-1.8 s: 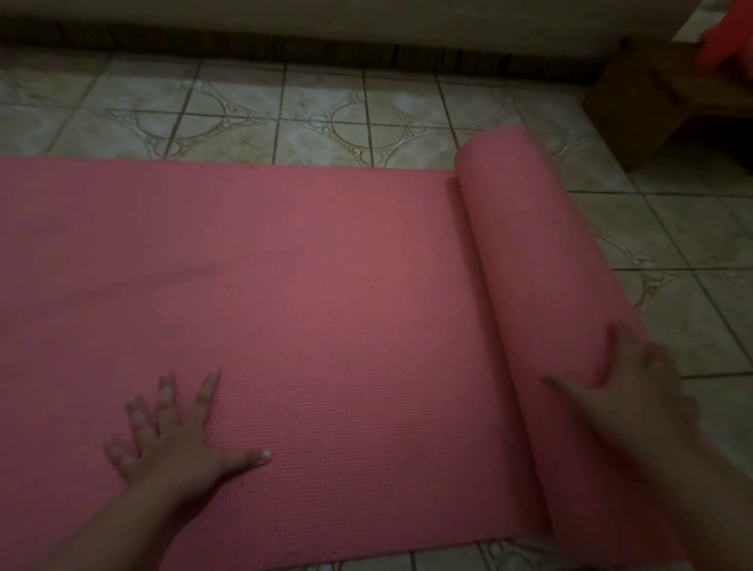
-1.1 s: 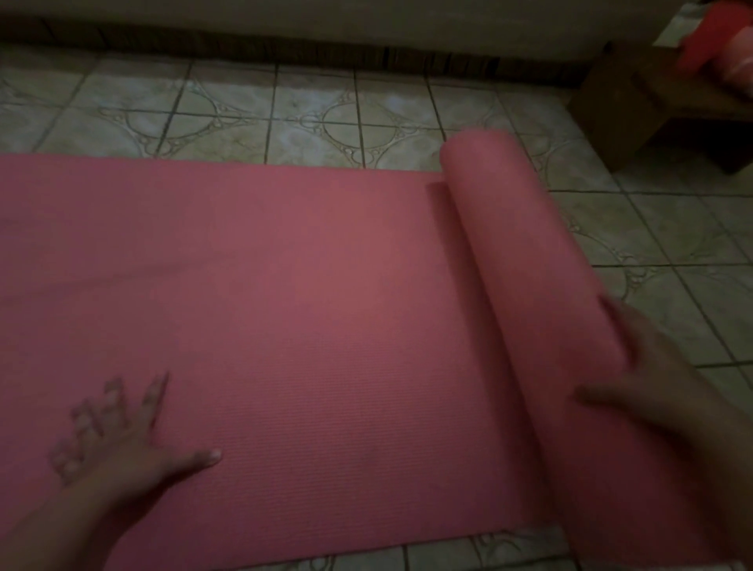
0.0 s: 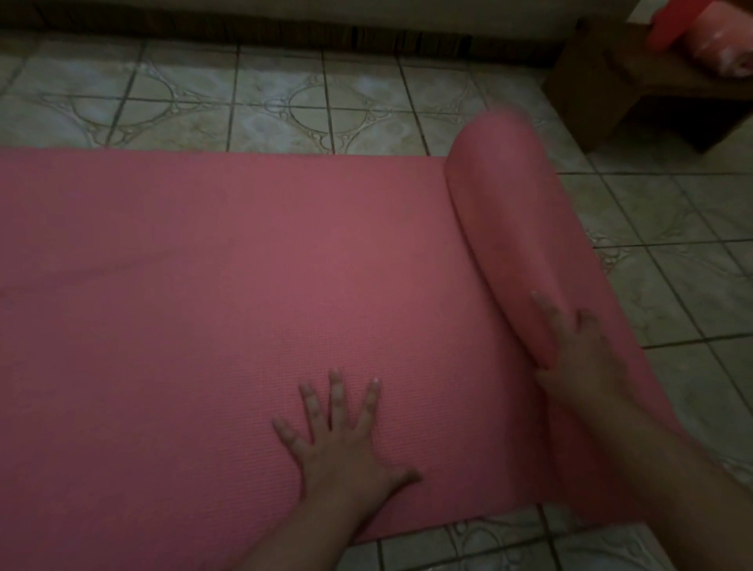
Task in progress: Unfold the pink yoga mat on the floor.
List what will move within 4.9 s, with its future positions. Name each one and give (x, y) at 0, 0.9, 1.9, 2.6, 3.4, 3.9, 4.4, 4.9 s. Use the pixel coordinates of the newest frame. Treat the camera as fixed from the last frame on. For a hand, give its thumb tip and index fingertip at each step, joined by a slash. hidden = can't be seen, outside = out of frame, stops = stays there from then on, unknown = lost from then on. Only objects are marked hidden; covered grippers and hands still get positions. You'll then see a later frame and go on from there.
pink yoga mat: (306, 336) (324, 331) (304, 334) (308, 332) (323, 328) (320, 347) (315, 338) (312, 336)
left hand: (426, 470)/(371, 375) (430, 460)/(388, 366) (304, 449)/(259, 379) (273, 436)/(204, 384) (271, 401)/(208, 345) (263, 436)/(193, 379) (262, 417)/(202, 360) (262, 418)/(205, 356)
right hand: (540, 372)/(543, 288) (579, 384)/(634, 327) (381, 419)/(404, 362) (443, 401)/(478, 348) (417, 398)/(458, 337) (418, 426)/(458, 358) (414, 412)/(454, 346) (385, 416)/(422, 350)

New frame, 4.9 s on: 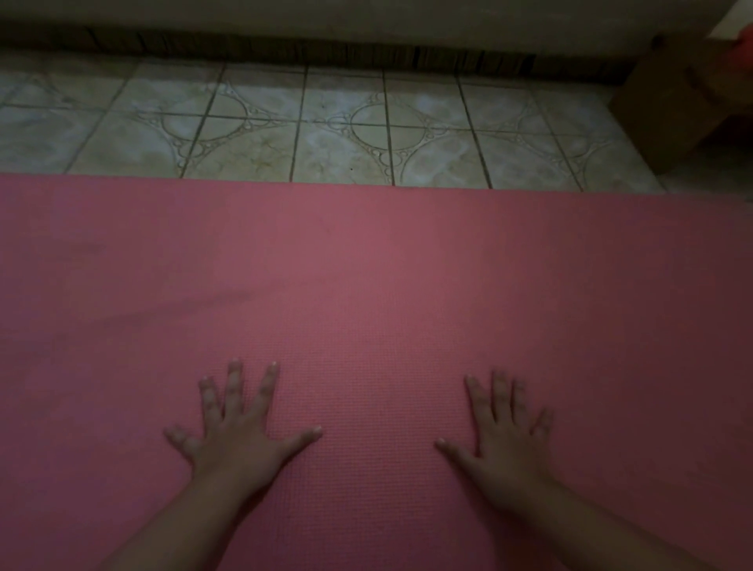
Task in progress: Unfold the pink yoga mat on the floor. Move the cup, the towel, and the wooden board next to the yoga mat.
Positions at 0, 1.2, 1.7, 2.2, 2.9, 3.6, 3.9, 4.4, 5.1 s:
pink yoga mat: (371, 351) (456, 301) stops
left hand: (319, 427)/(268, 361) (340, 425)/(294, 371) (538, 406)/(487, 262) unknown
right hand: (439, 438)/(479, 374) (429, 451)/(451, 383) outside unknown

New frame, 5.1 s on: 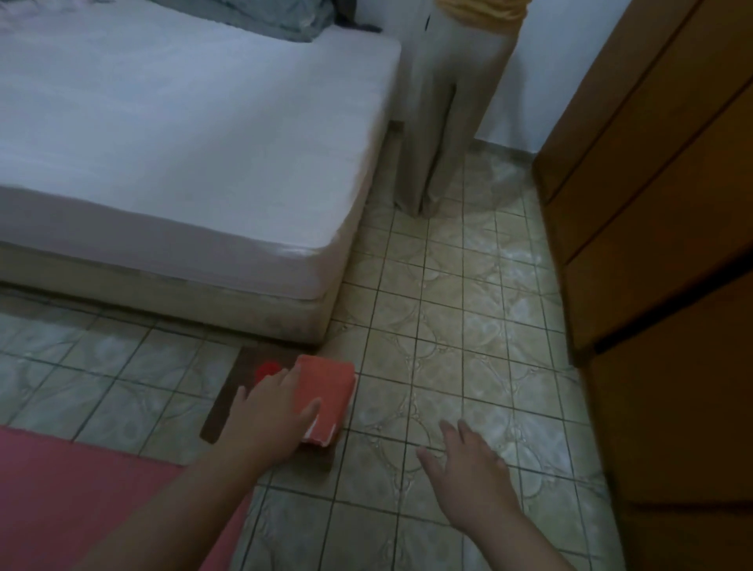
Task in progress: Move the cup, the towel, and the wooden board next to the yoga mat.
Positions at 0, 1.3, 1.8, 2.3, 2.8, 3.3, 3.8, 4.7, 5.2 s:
red plastic cup: (267, 372) (267, 372) (267, 372) hidden hidden hidden hidden (136, 381) (136, 381)
left hand: (318, 393)/(298, 356) (310, 412)/(298, 386) (274, 418)/(265, 397) unknown
right hand: (421, 440)/(444, 412) (312, 405)/(327, 383) (308, 406)/(320, 384) unknown

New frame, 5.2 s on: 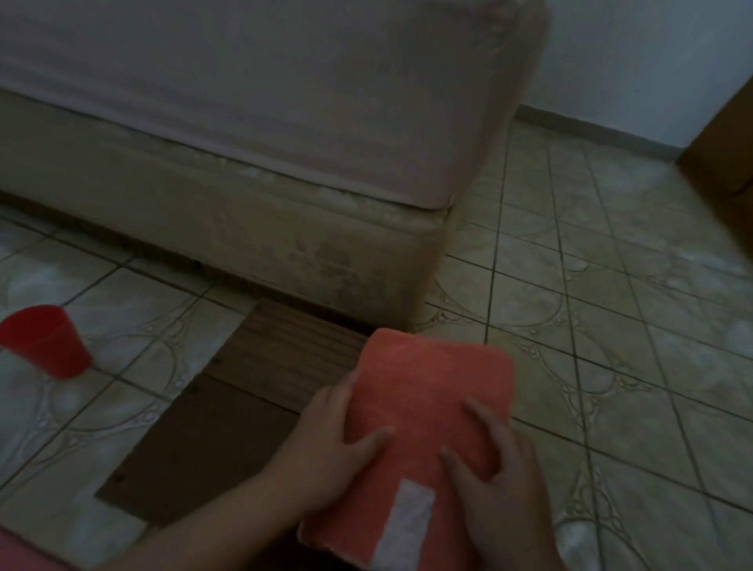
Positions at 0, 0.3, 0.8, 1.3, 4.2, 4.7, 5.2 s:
folded coral towel: (418, 441) (435, 449) (421, 426) (78, 386) (121, 391) stops
left hand: (392, 425)/(363, 355) (418, 450)/(375, 368) (388, 467)/(356, 366) outside/(11, 279) unknown
right hand: (432, 455)/(453, 398) (471, 454)/(519, 391) unknown

